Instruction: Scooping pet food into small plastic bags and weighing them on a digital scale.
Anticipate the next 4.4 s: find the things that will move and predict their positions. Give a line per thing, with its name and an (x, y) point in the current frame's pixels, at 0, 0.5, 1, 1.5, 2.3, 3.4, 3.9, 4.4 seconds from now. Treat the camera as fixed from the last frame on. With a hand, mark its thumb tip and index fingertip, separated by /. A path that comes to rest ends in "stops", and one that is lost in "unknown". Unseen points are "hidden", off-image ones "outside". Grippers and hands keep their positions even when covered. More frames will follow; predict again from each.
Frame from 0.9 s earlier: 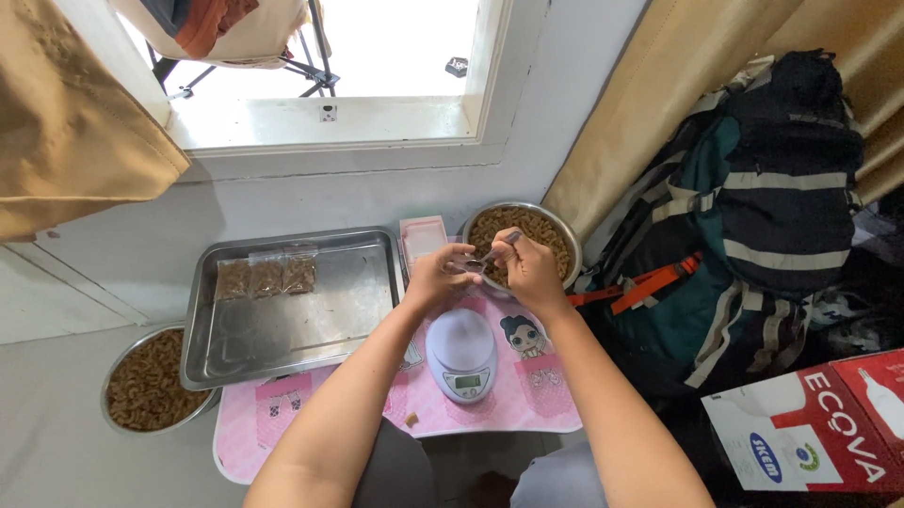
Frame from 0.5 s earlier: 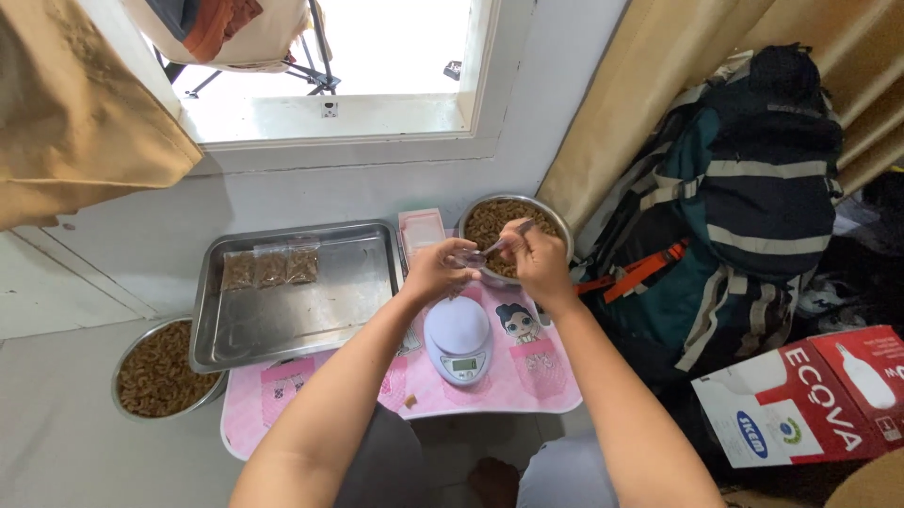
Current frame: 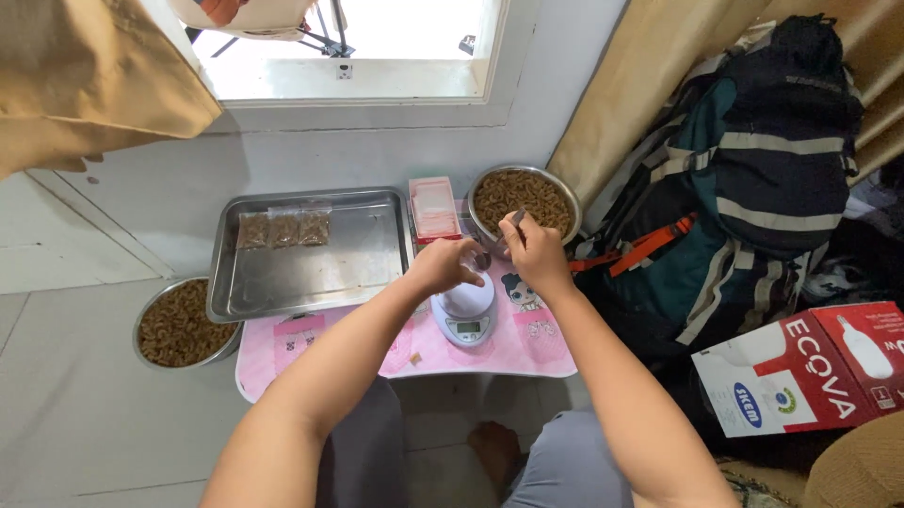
small clear plastic bag of pet food: (475, 264) (480, 268) (459, 281) (459, 281) (474, 260) (461, 216) (468, 226) (467, 225)
metal spoon: (511, 229) (522, 233) (567, 240) (588, 242) (544, 220) (509, 193) (515, 211) (523, 213)
left hand: (484, 287)/(482, 254) (485, 297)/(481, 251) (425, 242)/(425, 224) (423, 242)/(422, 224) (481, 274)/(470, 263) (467, 227)/(466, 222) (474, 234)/(472, 219) (476, 236)/(472, 214)
right hand: (501, 219)/(502, 229) (516, 225)/(516, 234) (592, 219)/(583, 228) (614, 225)/(605, 231) (567, 200)/(558, 210) (531, 177)/(521, 187) (537, 198)/(528, 204) (545, 201)/(535, 208)

